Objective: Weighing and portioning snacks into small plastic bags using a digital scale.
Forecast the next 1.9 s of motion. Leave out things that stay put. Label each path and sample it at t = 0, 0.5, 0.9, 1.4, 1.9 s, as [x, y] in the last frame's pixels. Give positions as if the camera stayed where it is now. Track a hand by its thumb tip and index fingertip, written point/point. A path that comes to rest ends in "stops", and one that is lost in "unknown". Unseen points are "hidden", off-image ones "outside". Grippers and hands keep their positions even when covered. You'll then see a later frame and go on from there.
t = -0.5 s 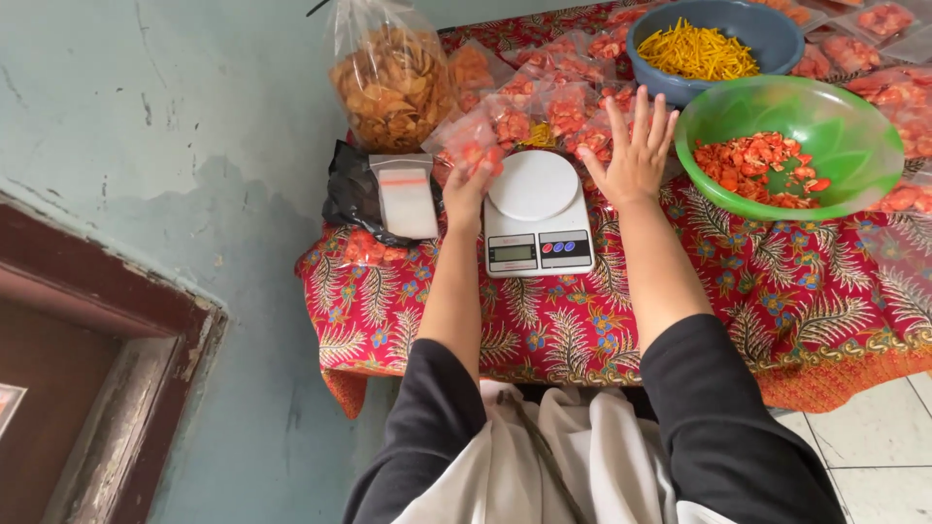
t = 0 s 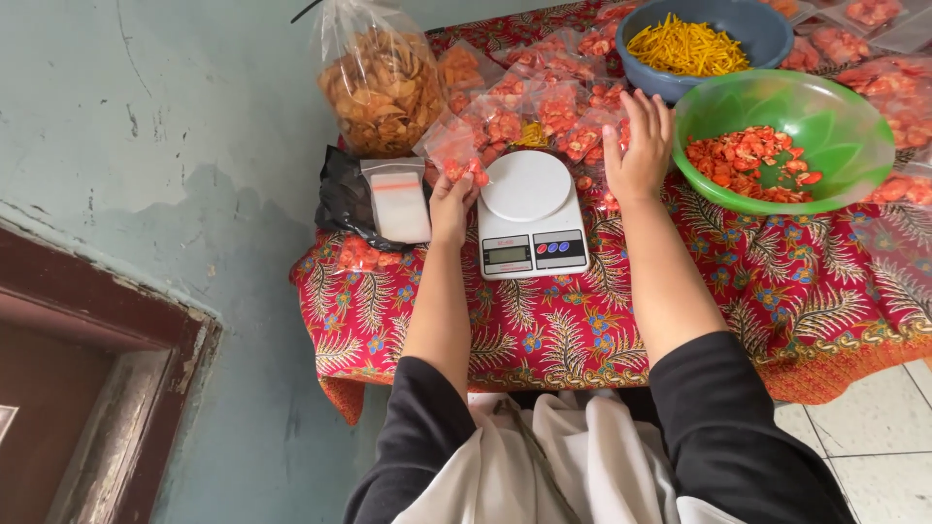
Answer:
small clear zip bag of red snacks: [457, 153] [461, 164] [468, 166] [476, 166] [508, 171]
pinch of red snack pieces: hidden hidden hidden [697, 147] [627, 115]
left hand: [465, 177]/[466, 168] [473, 182]/[467, 169] [475, 183]/[469, 170] [480, 184]/[478, 180] [508, 190]/[502, 187]
right hand: [609, 124]/[623, 96] [691, 152]/[699, 157] [686, 175]/[686, 162] [695, 152]/[693, 147] [617, 123]/[626, 109]

